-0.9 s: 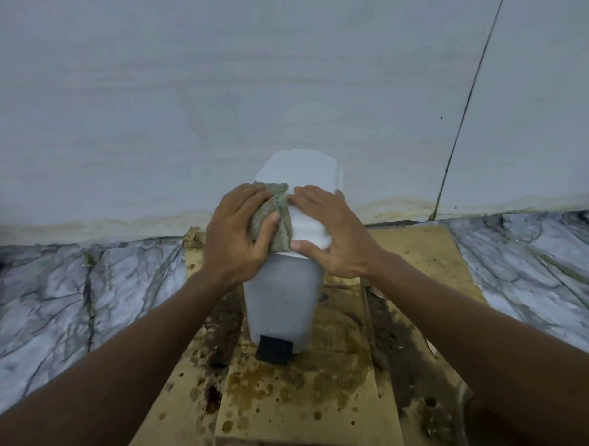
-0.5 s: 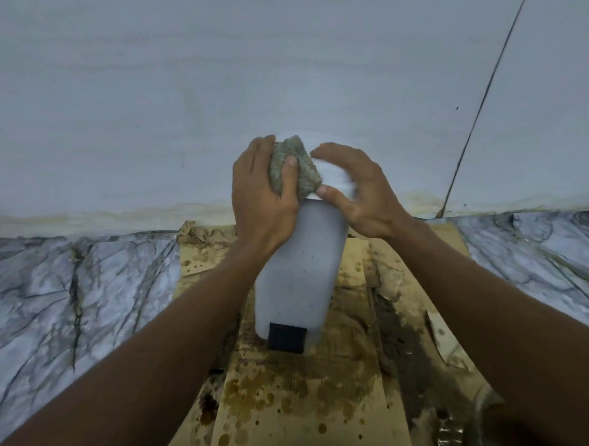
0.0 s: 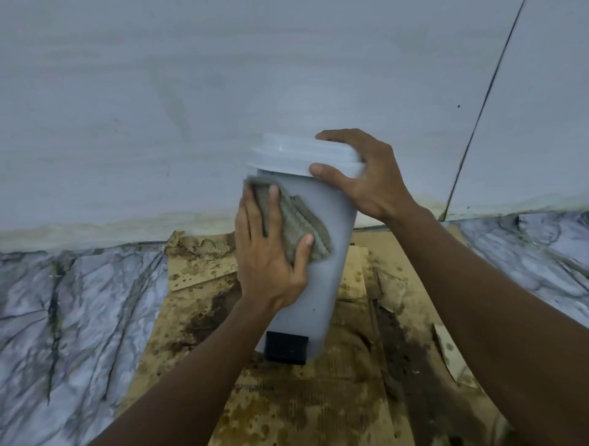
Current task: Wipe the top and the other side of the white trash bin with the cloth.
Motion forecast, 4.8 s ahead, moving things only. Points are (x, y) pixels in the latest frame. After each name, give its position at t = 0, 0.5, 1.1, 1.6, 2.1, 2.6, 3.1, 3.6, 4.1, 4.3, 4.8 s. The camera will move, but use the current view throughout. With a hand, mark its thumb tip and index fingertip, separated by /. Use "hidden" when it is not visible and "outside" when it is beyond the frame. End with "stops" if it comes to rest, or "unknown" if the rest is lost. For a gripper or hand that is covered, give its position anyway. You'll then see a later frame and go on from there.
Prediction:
white pedal trash bin: (304, 244) (310, 240) (304, 234) (307, 233) (312, 233) (314, 229) (317, 230) (315, 219) (320, 220) (316, 227) (316, 232)
gray-green cloth: (287, 221) (290, 227) (296, 278) (289, 265) (283, 265) (289, 285) (289, 280) (286, 254) (265, 269) (268, 287) (296, 220)
left hand: (306, 232)/(270, 188) (305, 235)/(272, 191) (312, 303)/(334, 268) (314, 287)/(312, 238) (300, 273)/(264, 223) (311, 315)/(292, 250) (314, 308)/(283, 238) (317, 235)/(257, 220) (258, 247)/(252, 257) (238, 257)/(253, 278) (337, 213)/(283, 179)
right hand: (314, 162)/(321, 139) (332, 161)/(336, 140) (327, 163)/(331, 142) (332, 162)/(336, 141) (335, 161)/(338, 142) (334, 163)/(336, 144) (335, 159)/(339, 143) (329, 157)/(334, 142) (338, 159)/(343, 141) stops

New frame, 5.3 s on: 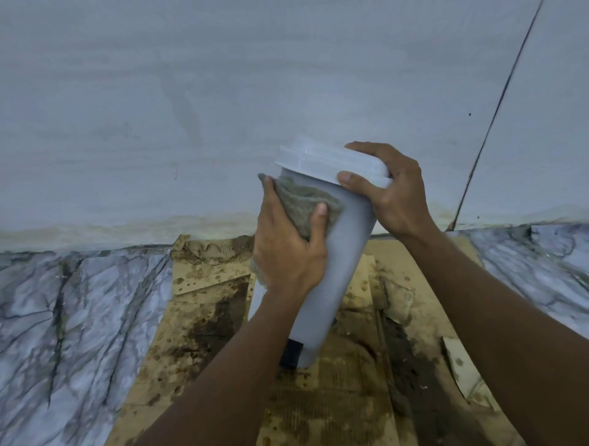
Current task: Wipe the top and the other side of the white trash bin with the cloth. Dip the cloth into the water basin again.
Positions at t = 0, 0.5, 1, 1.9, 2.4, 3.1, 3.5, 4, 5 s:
white pedal trash bin: (320, 246) (307, 256) (295, 286) stops
gray-green cloth: (296, 210) (244, 168) (286, 224) (295, 224) (285, 232) (320, 300) outside outside outside
left hand: (318, 202)/(269, 177) (242, 140)/(263, 148) (307, 228)/(288, 182) (355, 203)/(347, 180) (300, 321)/(285, 244) (282, 332)/(293, 335) (513, 405)/(557, 418) outside outside
right hand: (342, 171)/(350, 150) (324, 213)/(336, 176) (360, 246)/(340, 216) (355, 216)/(347, 177) (314, 307)/(307, 237) (406, 331)/(372, 321) outside outside outside

